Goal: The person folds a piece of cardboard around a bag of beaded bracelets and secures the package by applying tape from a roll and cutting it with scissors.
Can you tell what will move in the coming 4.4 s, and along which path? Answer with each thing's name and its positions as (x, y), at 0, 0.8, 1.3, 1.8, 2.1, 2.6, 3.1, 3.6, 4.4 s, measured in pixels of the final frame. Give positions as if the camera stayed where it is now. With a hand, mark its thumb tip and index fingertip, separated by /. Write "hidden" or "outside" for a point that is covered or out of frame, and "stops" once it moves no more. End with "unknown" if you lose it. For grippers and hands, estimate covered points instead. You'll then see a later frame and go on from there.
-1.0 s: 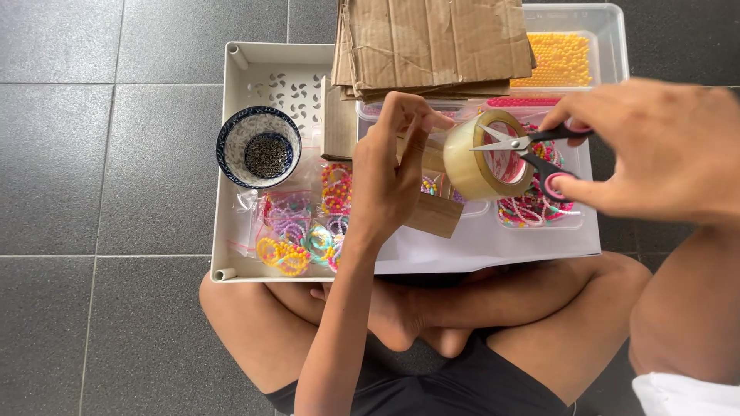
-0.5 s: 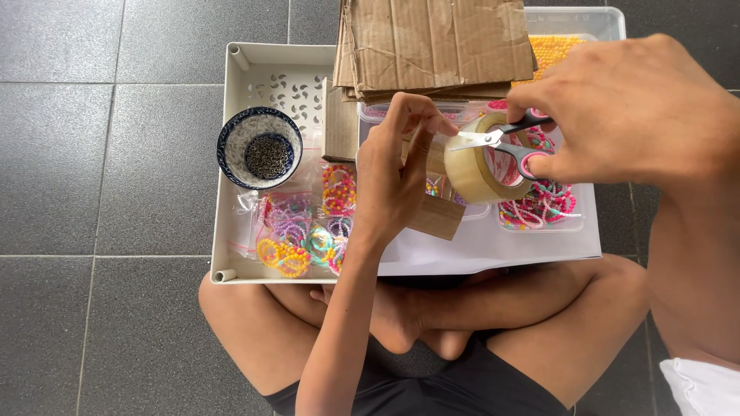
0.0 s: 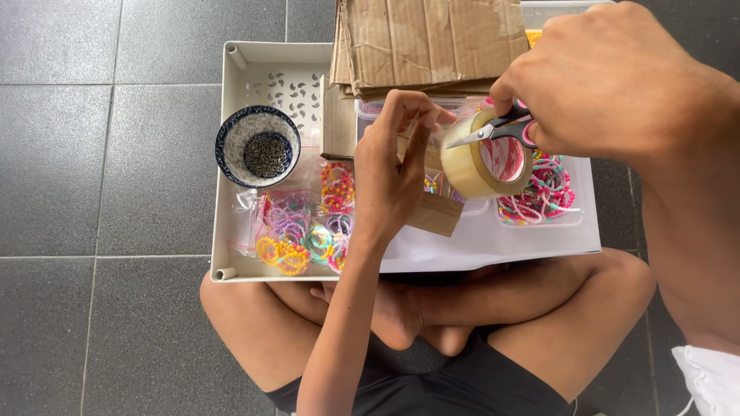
roll of clear tape: (487, 155) (488, 166) (499, 171) (505, 150) (520, 142) (522, 155) (527, 147) stops
black and pink scissors: (491, 132) (480, 144) (470, 137) (499, 176) (516, 175) (491, 175) (482, 136) (534, 175) (472, 163)
folded cardboard package with bracelets: (431, 198) (431, 198) (431, 198) (431, 198) (431, 198) (431, 198) (431, 198) (431, 198) (412, 177)
left hand: (431, 112)/(432, 122) (439, 122)/(444, 123) (399, 100)/(404, 102) (401, 186)/(362, 171) (430, 160)/(426, 120) (415, 129)/(400, 69) (413, 133)/(407, 83) (422, 123)/(414, 65) (372, 125)/(344, 76)
right hand: (534, 125)/(499, 110) (516, 144)/(508, 127) (502, 155)/(507, 120) (473, 190)/(513, 158) (492, 177)/(522, 152) (492, 188)/(505, 156) (488, 163)/(500, 131) (481, 178)/(518, 163) (477, 195)/(494, 192)

